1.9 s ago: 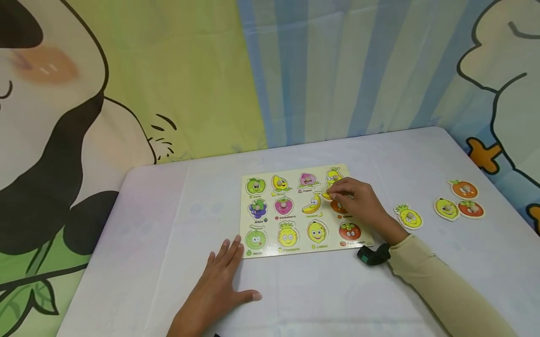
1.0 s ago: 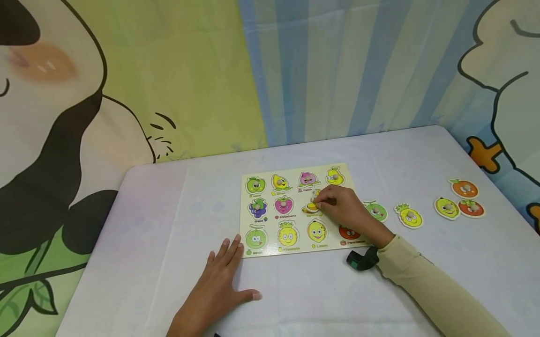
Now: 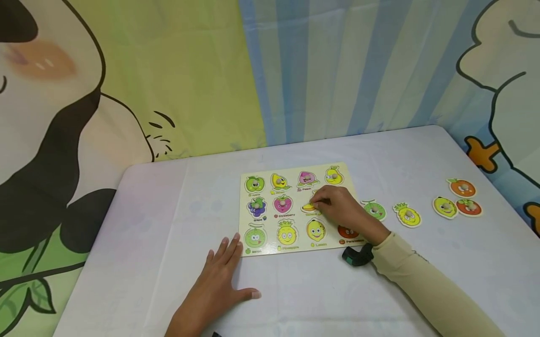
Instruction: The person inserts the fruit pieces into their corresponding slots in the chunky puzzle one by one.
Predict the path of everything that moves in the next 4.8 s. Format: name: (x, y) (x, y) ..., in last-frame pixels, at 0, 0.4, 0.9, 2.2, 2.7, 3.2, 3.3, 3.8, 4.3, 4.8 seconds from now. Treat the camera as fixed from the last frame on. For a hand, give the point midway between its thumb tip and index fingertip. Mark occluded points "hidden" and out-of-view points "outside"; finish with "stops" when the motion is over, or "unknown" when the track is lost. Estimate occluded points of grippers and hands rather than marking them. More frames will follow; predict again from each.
orange fruit puzzle piece: (461, 187) (461, 187) (461, 187) (461, 187) (461, 187) (461, 187) (461, 187) (459, 188) (448, 184) (420, 180)
right hand: (310, 205) (310, 204) (324, 195) (433, 183) (473, 180) (469, 184) (466, 184) (463, 188) (453, 185) (421, 180)

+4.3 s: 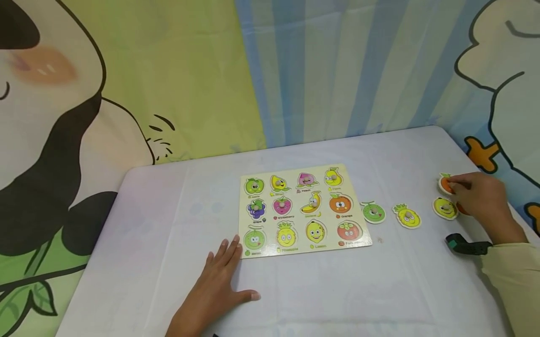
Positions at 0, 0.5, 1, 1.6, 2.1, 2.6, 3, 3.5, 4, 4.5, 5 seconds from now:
orange fruit puzzle piece: (447, 184) (419, 181) (381, 187) (355, 195) (340, 203) stops
right hand: (453, 186) (421, 181) (382, 186) (354, 194) (340, 202) (337, 203) (336, 204) (347, 197) (367, 198) (370, 209) (371, 213)

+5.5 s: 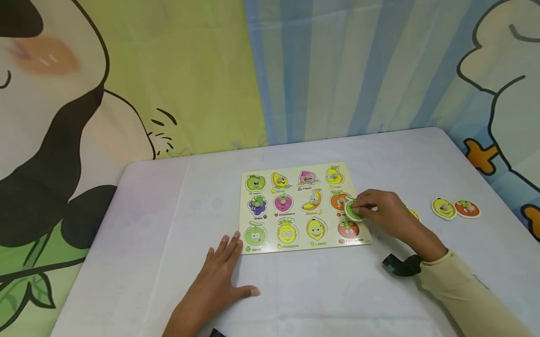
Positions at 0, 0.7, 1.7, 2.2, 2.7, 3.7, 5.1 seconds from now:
green melon puzzle piece: (354, 210) (319, 211) (260, 229) (255, 235) stops
right hand: (354, 211) (317, 212) (256, 229) (251, 235) (249, 235) (249, 235) (358, 201)

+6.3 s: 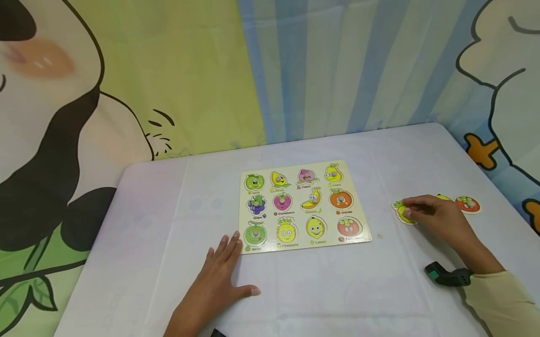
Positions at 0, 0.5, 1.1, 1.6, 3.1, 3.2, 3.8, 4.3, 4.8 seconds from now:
yellow pineapple puzzle piece: (406, 213) (405, 212) (387, 206) (354, 201) (287, 228) stops
right hand: (405, 207) (405, 212) (387, 204) (352, 201) (280, 229) (281, 229) (279, 232) (283, 231) (313, 217)

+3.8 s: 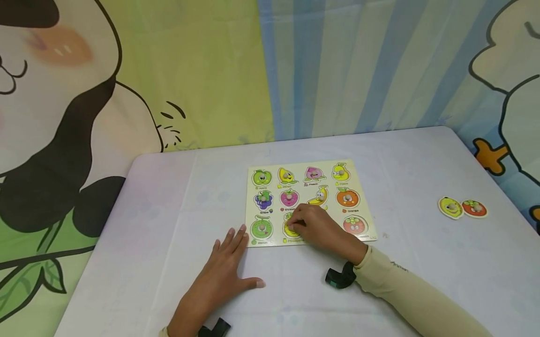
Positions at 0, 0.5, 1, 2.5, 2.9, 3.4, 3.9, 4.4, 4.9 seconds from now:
yellow lemon puzzle piece: (451, 207) (451, 207) (451, 207) (451, 207) (451, 205) (445, 207) (440, 204) (411, 206) (375, 210)
right hand: (286, 228) (290, 226) (320, 213) (455, 198) (450, 204) (446, 206) (441, 203) (410, 204) (375, 209)

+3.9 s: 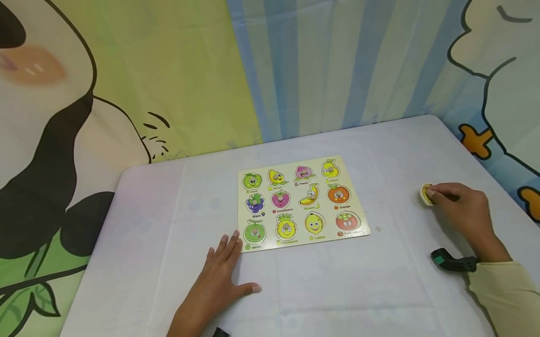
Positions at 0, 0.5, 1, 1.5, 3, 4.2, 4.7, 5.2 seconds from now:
yellow lemon puzzle piece: (427, 195) (399, 199) (364, 206) (341, 213) (313, 222) stops
right hand: (430, 193) (400, 197) (365, 204) (338, 212) (310, 225) (310, 225) (321, 215) (357, 189)

